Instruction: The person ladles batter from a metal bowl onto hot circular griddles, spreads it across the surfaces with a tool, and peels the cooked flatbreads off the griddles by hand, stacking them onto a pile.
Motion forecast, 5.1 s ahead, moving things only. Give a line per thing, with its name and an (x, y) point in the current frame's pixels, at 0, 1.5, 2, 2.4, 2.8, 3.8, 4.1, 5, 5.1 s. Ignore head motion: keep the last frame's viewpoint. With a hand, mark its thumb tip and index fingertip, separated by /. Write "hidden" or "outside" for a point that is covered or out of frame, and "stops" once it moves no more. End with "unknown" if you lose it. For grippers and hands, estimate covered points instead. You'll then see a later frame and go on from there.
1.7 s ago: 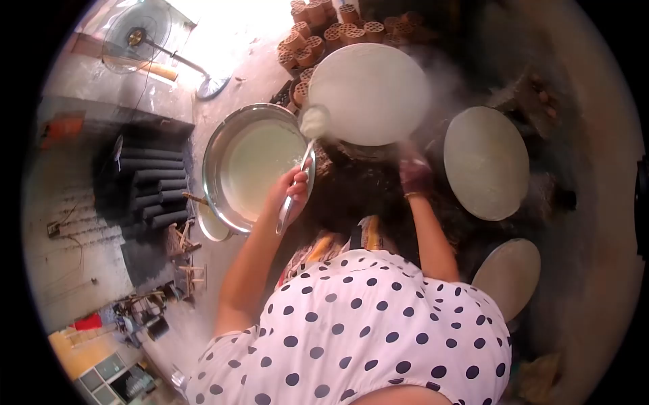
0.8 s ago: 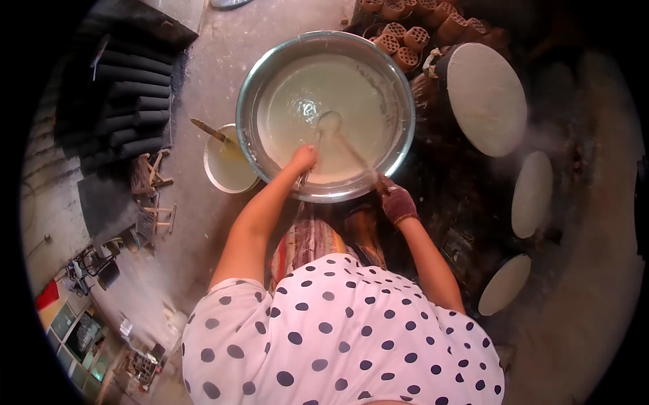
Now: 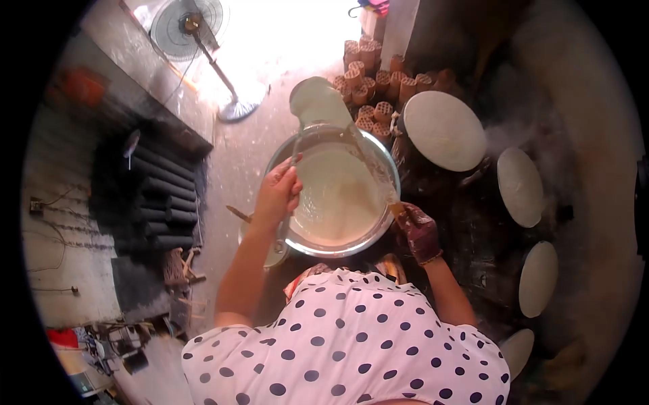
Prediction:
metal ladle: (298, 142) outside outside outside outside (491, 387) (520, 329) (474, 268) (477, 269)
long wooden spatula: (377, 174) outside outside outside outside outside outside outside outside
left hand: (295, 170)/(303, 160) outside outside outside outside (484, 384)/(480, 384) (510, 331)/(507, 332) (467, 275)/(461, 274) (468, 277)/(461, 276)
right hand: (397, 221)/(396, 205) outside outside outside outside outside outside outside outside

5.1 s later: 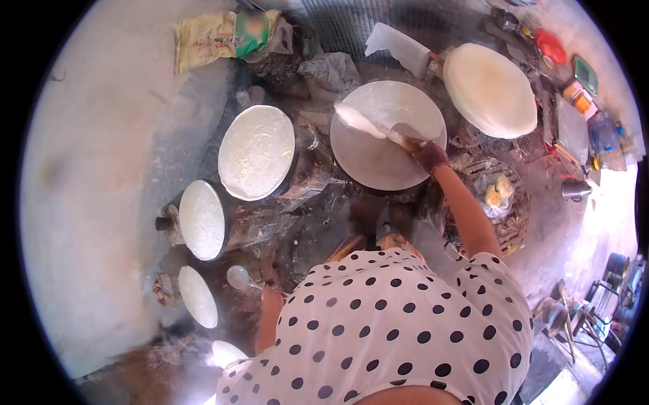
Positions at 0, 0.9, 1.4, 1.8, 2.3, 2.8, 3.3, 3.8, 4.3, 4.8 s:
metal ladle: (256, 287) (266, 314) (261, 271) (265, 266) (254, 266) (264, 255) (292, 246) (322, 240) (331, 247) (359, 180)
long wooden spatula: (383, 131) (401, 150) (397, 161) (394, 169) (396, 183) (410, 181) (425, 178) (444, 157) (415, 161) (427, 169)
left hand: (267, 285)/(272, 285) (275, 312)/(280, 311) (274, 284)/(274, 285) (269, 284)/(268, 284) (258, 283)/(257, 282) (270, 274)/(267, 273) (299, 267)/(304, 266) (322, 262)/(331, 255) (326, 263)/(332, 253) (361, 189)/(365, 193)
right hand: (410, 150)/(415, 142) (430, 160)/(420, 148) (440, 195)/(441, 183) (382, 203)/(380, 203) (395, 214)/(396, 215) (415, 212)/(414, 215) (439, 206)/(433, 208) (433, 191)/(434, 178) (421, 190)/(421, 177) (435, 211)/(438, 197)

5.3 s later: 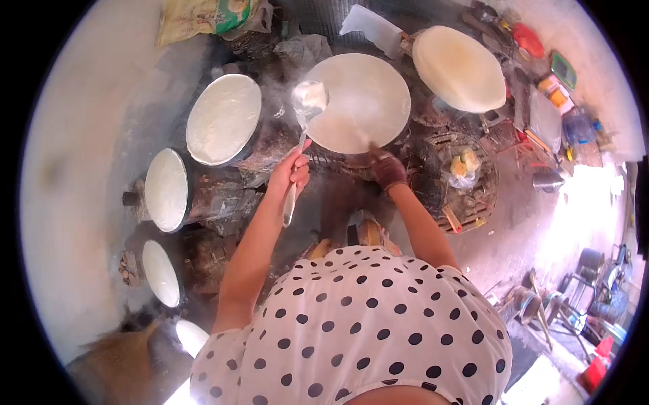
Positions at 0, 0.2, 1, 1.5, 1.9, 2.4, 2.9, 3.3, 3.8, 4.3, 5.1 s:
metal ladle: (302, 140) (294, 160) (208, 224) (187, 253) (191, 247) (193, 234) (196, 231) (174, 237) (196, 235) (196, 229) (192, 236)
long wooden spatula: (365, 140) (377, 137) (258, 133) (182, 167) (165, 100) (185, 97) (223, 146) (248, 73) (213, 78) (208, 69) (172, 71)
thin round flatbread: (223, 119) (223, 119) (223, 119) (222, 119) (216, 112) (214, 123) (217, 124) (217, 124) (219, 123) (212, 119) (191, 120)
left hand: (297, 148)/(310, 143) (288, 174)/(299, 168) (208, 236)/(216, 227) (191, 266)/(195, 257) (193, 260)/(199, 252) (195, 249)/(199, 239) (196, 243)/(202, 235) (180, 252)/(183, 243) (198, 249)/(203, 241) (199, 242)/(203, 234) (195, 250)/(200, 241)
right hand: (375, 152)/(375, 141) (381, 155)/(383, 151) (277, 165)/(274, 158) (196, 161)/(198, 155) (181, 115)/(191, 110) (199, 118)/(205, 115) (247, 154)/(243, 142) (257, 86)/(268, 81) (226, 78)/(234, 72) (225, 72)/(233, 67) (177, 84)/(186, 77)

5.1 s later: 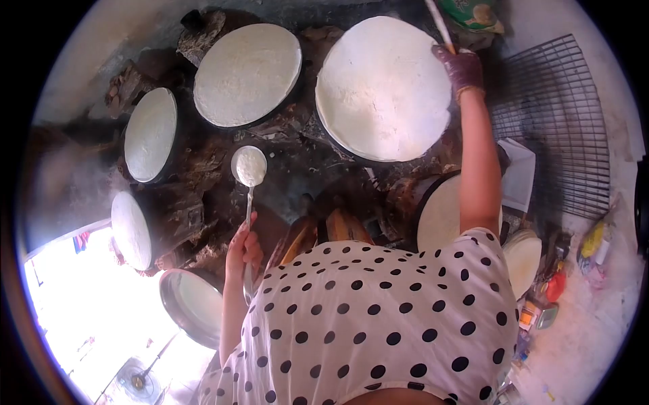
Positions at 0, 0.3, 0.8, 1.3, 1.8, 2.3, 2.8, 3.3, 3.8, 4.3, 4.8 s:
metal ladle: (249, 202) (241, 203) (259, 198) (237, 194) (255, 200) (225, 197) (241, 199) (230, 178) (327, 188) (392, 263) (401, 268)
long wooden spatula: (443, 30) (414, 90) (371, 172) (377, 160) (382, 158) (413, 161) (425, 65) (439, 146) (487, 217) (511, 267) (492, 263)
thin round flatbread: (383, 89) (365, 108) (365, 108) (365, 108) (365, 108) (365, 108) (365, 109) (369, 119) (542, 297) (516, 275) (517, 266)
left hand: (244, 229)/(254, 216) (235, 229)/(246, 215) (252, 219)/(261, 207) (231, 216)/(244, 204) (249, 218)/(260, 209) (226, 231)/(234, 213) (235, 228)/(243, 214) (223, 201)/(234, 190) (309, 205)/(322, 199) (375, 281)/(386, 271) (381, 295)/(388, 276)
right hand: (432, 50)/(439, 53) (442, 121)/(448, 113) (384, 214)/(390, 199) (385, 196)/(388, 202) (392, 202)/(397, 201) (409, 186)/(406, 191) (425, 99)/(436, 105) (429, 152)/(433, 153) (562, 301)/(565, 304) (511, 275)/(510, 272) (464, 281)/(463, 273)

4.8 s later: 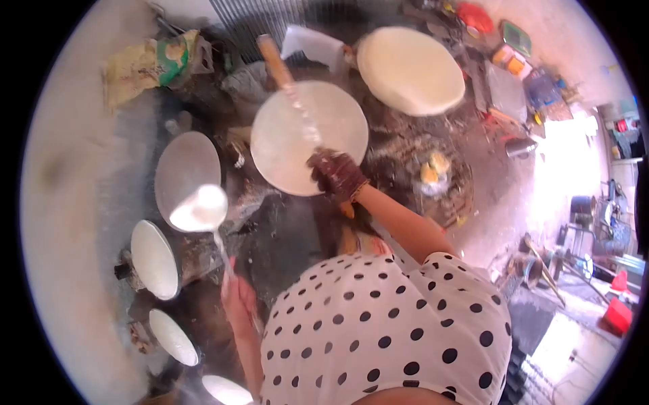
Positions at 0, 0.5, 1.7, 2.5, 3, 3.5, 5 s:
metal ladle: (221, 248) (260, 223) (191, 302) (192, 311) (191, 311) (198, 307) (345, 379)
long wooden spatula: (306, 124) (264, 260) (207, 312) (206, 316) (207, 318) (218, 316) (317, 381)
small wiping rag: hidden (388, 178) (188, 187) (163, 193) (179, 227) hidden hidden
left hand: (231, 276)/(234, 258) (257, 252)/(263, 237) (197, 313)/(199, 304) (197, 319)/(199, 312) (197, 322)/(200, 314) (205, 320)/(205, 308) (349, 378)/(348, 375)
right hand: (312, 167)/(308, 164) (373, 185)/(382, 167) (192, 185)/(183, 185) (170, 192)/(165, 189) (181, 221)/(175, 224) (231, 234)/(227, 230) (313, 378)/(312, 373)

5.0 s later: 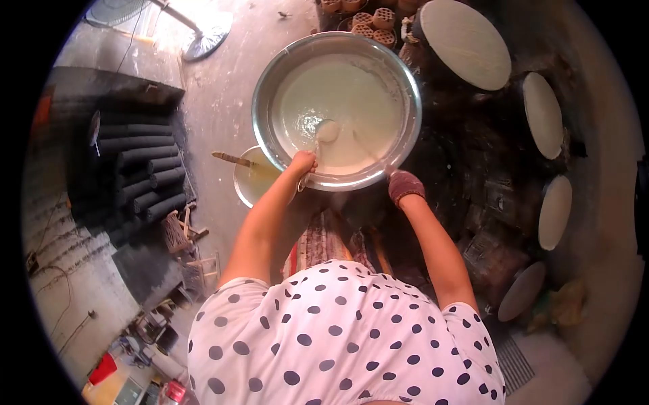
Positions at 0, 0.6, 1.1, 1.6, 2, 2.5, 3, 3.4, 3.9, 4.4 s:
metal ladle: (317, 147) (337, 143) (315, 101) (506, 245) (525, 292) (524, 311) (539, 293) (556, 274) (551, 255) (549, 260)
long wooden spatula: (375, 157) (362, 177) (424, 157) (483, 274) (473, 307) (500, 329) (511, 304) (514, 299) stops
left hand: (315, 155)/(317, 156) (337, 152)/(341, 148) (299, 118)/(317, 110) (494, 248)/(495, 244) (524, 291)/(521, 291) (522, 311)/(520, 311) (537, 290)/(536, 290) (556, 270)/(553, 270) (551, 252)/(547, 253) (549, 257)/(544, 257)
right hand: (391, 175)/(390, 172) (371, 205)/(370, 187) (432, 210)/(439, 193) (460, 293)/(473, 288) (444, 322)/(452, 325) (486, 334)/(489, 336) (501, 298)/(503, 302) (506, 295)/(504, 297) (510, 297)/(512, 300) (506, 300)/(506, 301)

